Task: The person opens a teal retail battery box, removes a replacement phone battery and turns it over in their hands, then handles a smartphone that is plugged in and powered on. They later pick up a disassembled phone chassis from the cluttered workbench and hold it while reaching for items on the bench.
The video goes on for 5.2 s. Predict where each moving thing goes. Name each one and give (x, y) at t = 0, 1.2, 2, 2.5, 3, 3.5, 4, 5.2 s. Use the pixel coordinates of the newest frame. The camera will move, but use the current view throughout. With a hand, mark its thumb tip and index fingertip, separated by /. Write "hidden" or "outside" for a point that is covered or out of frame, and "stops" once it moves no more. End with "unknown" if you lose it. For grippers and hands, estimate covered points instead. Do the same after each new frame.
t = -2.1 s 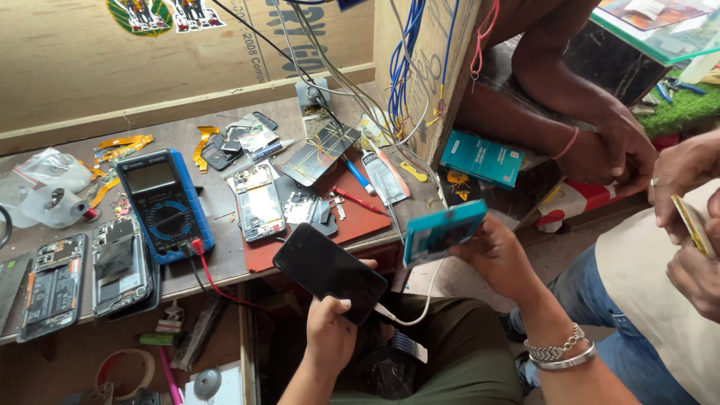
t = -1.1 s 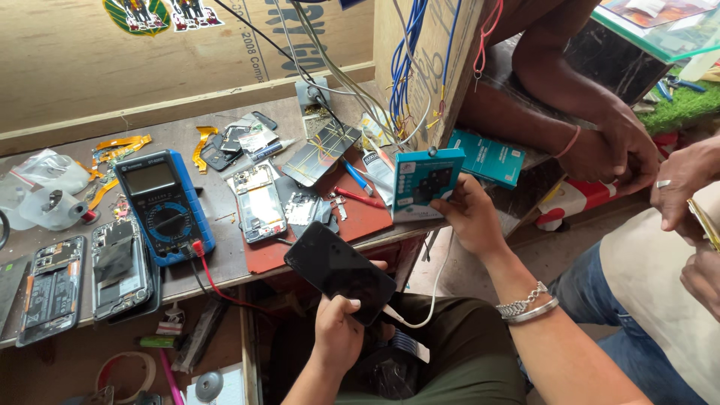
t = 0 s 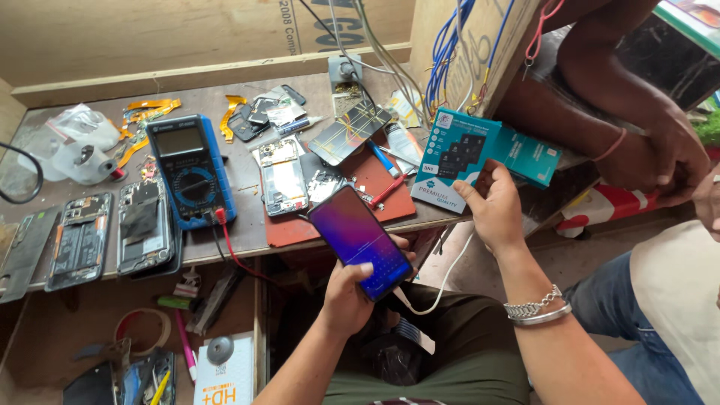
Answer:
black smartphone with purple wallpaper: (360, 242) (381, 232) (382, 232) (386, 232) (386, 232) (386, 233) (386, 231) (391, 235)
left hand: (365, 267)/(392, 241) (343, 227)/(417, 239) (336, 221)/(407, 226) (343, 222)/(411, 226) (343, 223)/(410, 226) (344, 223)/(413, 229) (340, 221)/(415, 229) (350, 227)/(413, 226)
right hand: (458, 183)/(476, 160) (432, 267)/(430, 239) (430, 253)/(415, 221) (436, 253)/(419, 218) (434, 248)/(418, 220) (427, 254)/(417, 220) (420, 274)/(414, 218) (422, 242)/(425, 200)

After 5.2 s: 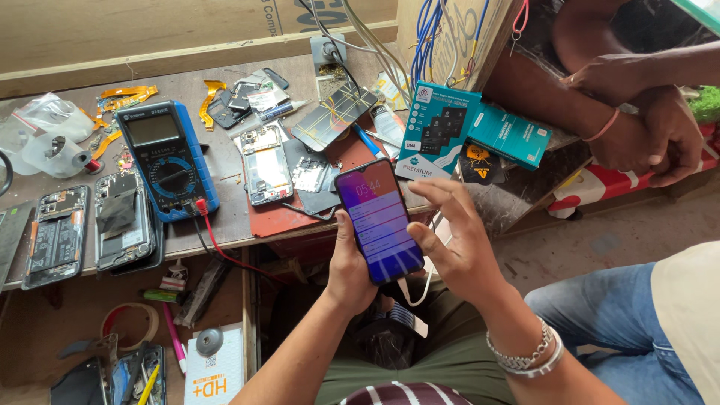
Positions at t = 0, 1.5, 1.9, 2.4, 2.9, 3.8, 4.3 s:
teal retail battery box: (436, 133) (436, 133) (436, 133) (436, 133) (436, 133) (510, 166) (491, 200)
black smartphone with purple wallpaper: (379, 222) (373, 216) (401, 227) (399, 217) (363, 189) (376, 161) (397, 132)
white charging cable: (415, 305) hidden hidden hidden (406, 262) (403, 252) (409, 226)
left hand: (337, 214)/(401, 212) (333, 210)/(405, 211) (369, 231)/(419, 221) (370, 226)/(410, 206) (388, 219)/(368, 183) (392, 194)/(378, 148) (414, 160)/(398, 125)
right hand: (409, 229)/(412, 186) (403, 276)/(419, 219) (396, 279)/(423, 205) (393, 268)/(428, 195) (428, 214)/(464, 167) (509, 204)/(543, 181) (497, 235)/(527, 207)

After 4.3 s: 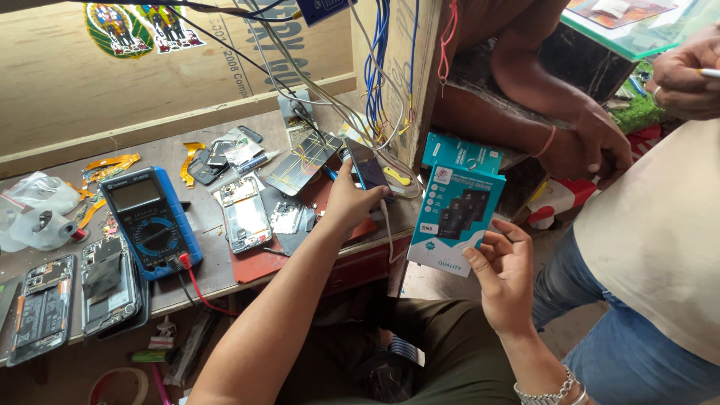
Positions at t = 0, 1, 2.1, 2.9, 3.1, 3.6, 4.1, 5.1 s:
teal retail battery box: (454, 219) (441, 229) (365, 296) (341, 373) (354, 357) (362, 329) (363, 329) (344, 323)
white charging cable: (391, 254) (395, 234) stops
left hand: (387, 191)/(368, 161) (377, 182)/(363, 162) (380, 341)/(344, 266) (335, 351)/(386, 344) (342, 344)/(376, 321) (381, 331)/(351, 279) (381, 351)/(355, 290) (362, 340)/(354, 282)
right hand: (470, 252)/(493, 222) (459, 261)/(479, 233) (392, 329)/(406, 293) (355, 322)/(352, 306) (362, 324)/(360, 313) (370, 315)/(374, 317) (387, 306)/(381, 306) (374, 332)/(374, 316)

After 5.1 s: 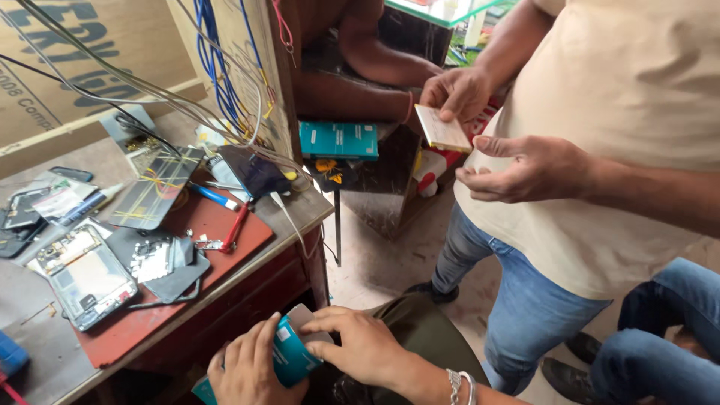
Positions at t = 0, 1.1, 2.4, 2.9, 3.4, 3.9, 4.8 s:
teal retail battery box: (276, 358) (248, 386) (285, 357) (276, 364) hidden hidden outside
replacement battery with green sticker: hidden (307, 312) (345, 282) (331, 315) (356, 296) (355, 302) (293, 309)
left hand: (305, 368)/(275, 308) (313, 374)/(281, 305) (317, 373)/(279, 300) (287, 387)/(238, 302) unknown
right hand: (314, 353)/(309, 336) (313, 329)/(317, 290) (347, 261)/(346, 252) (342, 289)/(339, 282) (357, 269)/(352, 259) (355, 285)/(353, 259) (426, 247)/(419, 204)

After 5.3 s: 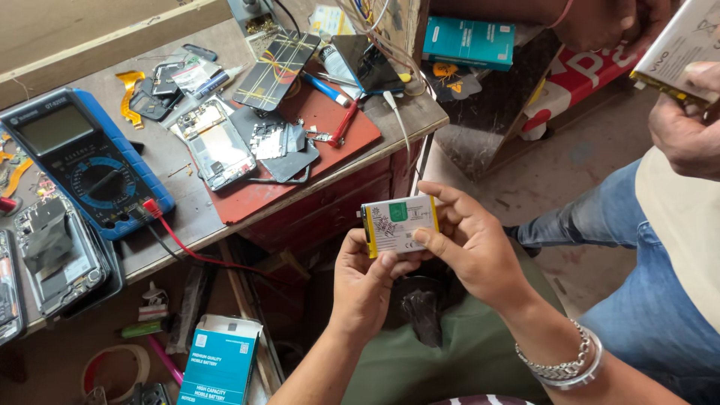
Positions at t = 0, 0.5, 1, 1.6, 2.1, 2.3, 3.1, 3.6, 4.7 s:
replacement battery with green sticker: (401, 226) (403, 236) (404, 245) (403, 246) (402, 247) (402, 246) (394, 240) stops
left hand: (390, 253)/(383, 237) (390, 270)/(389, 244) (389, 286)/(386, 255) (389, 290)/(384, 256) (388, 290)/(384, 254) (392, 292)/(375, 230) (400, 289)/(368, 217) stops
right hand: (422, 234)/(420, 188) (426, 246)/(423, 194) (432, 257)/(427, 198) (431, 258)/(426, 198) (431, 259)/(426, 198) (432, 258)/(425, 198) (404, 274)/(396, 253) (405, 271)/(394, 250) (403, 270)/(398, 245)

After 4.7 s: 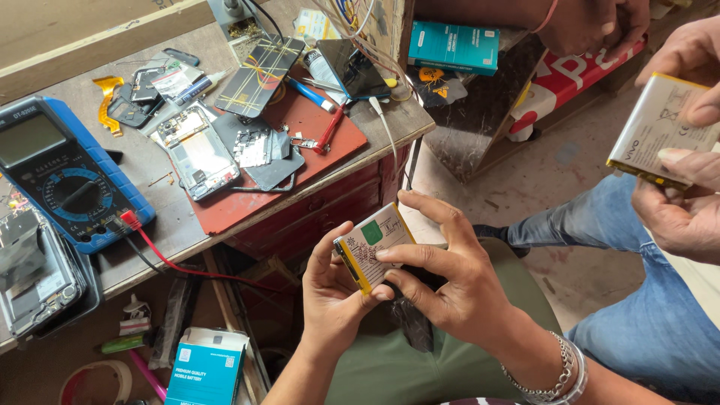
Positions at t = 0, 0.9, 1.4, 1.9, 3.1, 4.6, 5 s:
teal retail battery box: (206, 369) (206, 369) (206, 369) (206, 369) (209, 387) (366, 277) (372, 285)
replacement battery with green sticker: (376, 246) (371, 245) (376, 248) (378, 252) (405, 269) (453, 202) (446, 209)
left hand: (387, 295)/(350, 224) (378, 290)/(341, 219) (382, 291)/(348, 220) (380, 294)/(350, 224) (258, 374)/(167, 337) (396, 302)/(381, 235) (401, 306)/(372, 232)
right hand: (390, 279)/(385, 254) outside outside (537, 310)/(519, 318) (413, 271)/(394, 260) (433, 224)/(437, 190) (446, 207)/(446, 181)

